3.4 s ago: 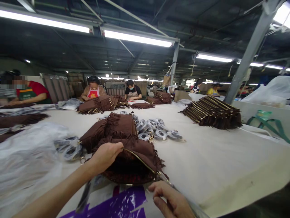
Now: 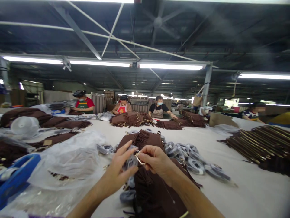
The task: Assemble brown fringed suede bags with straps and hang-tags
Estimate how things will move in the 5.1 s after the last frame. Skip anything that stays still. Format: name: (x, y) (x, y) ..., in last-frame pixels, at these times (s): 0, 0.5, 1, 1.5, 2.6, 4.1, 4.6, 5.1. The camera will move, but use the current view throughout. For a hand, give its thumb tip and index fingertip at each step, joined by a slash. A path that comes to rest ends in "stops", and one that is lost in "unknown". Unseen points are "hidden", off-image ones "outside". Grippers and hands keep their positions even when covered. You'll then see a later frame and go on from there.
brown fringed suede bag: (163, 195) (163, 195) (163, 195) (163, 195) (173, 181) (153, 181) stops
coiled plastic-wrapped strap with gold clasp: (130, 162) (129, 176) (131, 176) hidden hidden outside outside outside
left hand: (135, 165)/(137, 150) (136, 159)/(136, 167) (134, 155)/(134, 162) (145, 168)/(149, 172) outside/(199, 194) outside (178, 198)/(185, 185) (175, 190)/(181, 193)
right hand: (137, 155)/(141, 161) (147, 144)/(150, 147) (143, 156)/(145, 161) (145, 161)/(148, 156) outside (191, 196)/(196, 204) (194, 197)/(199, 203) (193, 195)/(198, 202)

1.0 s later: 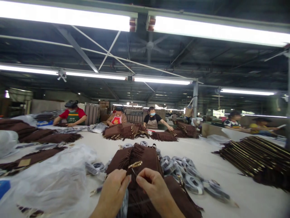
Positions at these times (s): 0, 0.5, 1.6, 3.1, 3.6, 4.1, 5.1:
brown fringed suede bag: (180, 200) (180, 200) (169, 208) (149, 210) (150, 213) (150, 212) (144, 217)
coiled plastic-wrapped strap with gold clasp: (123, 205) hidden hidden outside outside outside hidden
left hand: (128, 176)/(127, 185) (140, 193)/(144, 197) outside outside outside/(185, 213) outside outside
right hand: (137, 178)/(140, 184) (140, 185)/(143, 177) outside outside outside outside outside

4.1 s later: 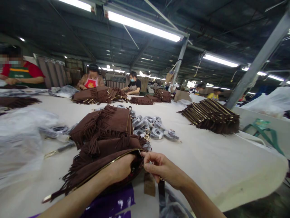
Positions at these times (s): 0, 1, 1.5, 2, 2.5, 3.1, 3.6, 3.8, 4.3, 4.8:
brown fringed suede bag: (109, 160) (107, 164) (103, 163) (100, 169) (101, 168) (101, 167) (103, 167) stops
coiled plastic-wrapped strap with gold clasp: (173, 210) hidden hidden hidden (151, 203) hidden hidden hidden hidden outside
left hand: (132, 161)/(138, 161) (124, 168)/(133, 162) (127, 172)/(129, 179) (136, 172)/(136, 167) (135, 170)/(130, 177) (136, 172)/(134, 179) (132, 171)/(131, 176) (131, 172)/(130, 180) (130, 176)/(129, 185) (132, 171)/(132, 180)
right hand: (143, 166)/(148, 169) (139, 171)/(137, 173) (141, 167)/(132, 160) (130, 150)/(130, 141) (142, 142)/(137, 143) (135, 158)/(134, 165) (135, 168)/(134, 172) (135, 169)/(134, 175) (136, 174)/(133, 183) (150, 211)/(148, 186)

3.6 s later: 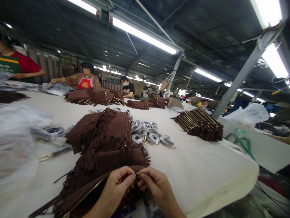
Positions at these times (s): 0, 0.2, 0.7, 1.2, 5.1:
brown fringed suede bag: (105, 173) (105, 172) (106, 172) (106, 173) (115, 166)
left hand: (137, 177)/(135, 182) (136, 178)/(134, 186) (134, 182)/(132, 191) (137, 177)/(136, 185) (99, 190)/(116, 175)
right hand: (140, 174)/(137, 178) (139, 175)/(137, 181) (140, 180)/(137, 189) (154, 216)/(150, 192) unknown

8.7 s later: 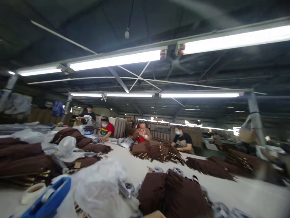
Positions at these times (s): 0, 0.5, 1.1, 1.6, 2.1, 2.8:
brown fringed suede bag: (186, 195) (186, 195) outside outside outside outside

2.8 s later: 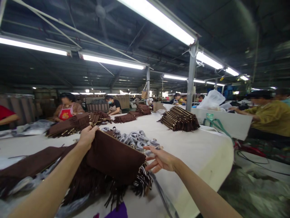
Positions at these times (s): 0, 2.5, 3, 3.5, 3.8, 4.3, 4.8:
brown fringed suede bag: (116, 160) (104, 161) (104, 161) (104, 161) (95, 174) (94, 172) (97, 171)
coiled plastic-wrapped strap with gold clasp: hidden (38, 184) outside (85, 148) (126, 183) (124, 161) (121, 154)
left hand: (99, 126)/(98, 128) (42, 176)/(39, 173) (36, 148)/(35, 146) (87, 149)/(87, 150) (122, 185)/(128, 176) (120, 163)/(119, 168) (115, 162)/(119, 152)

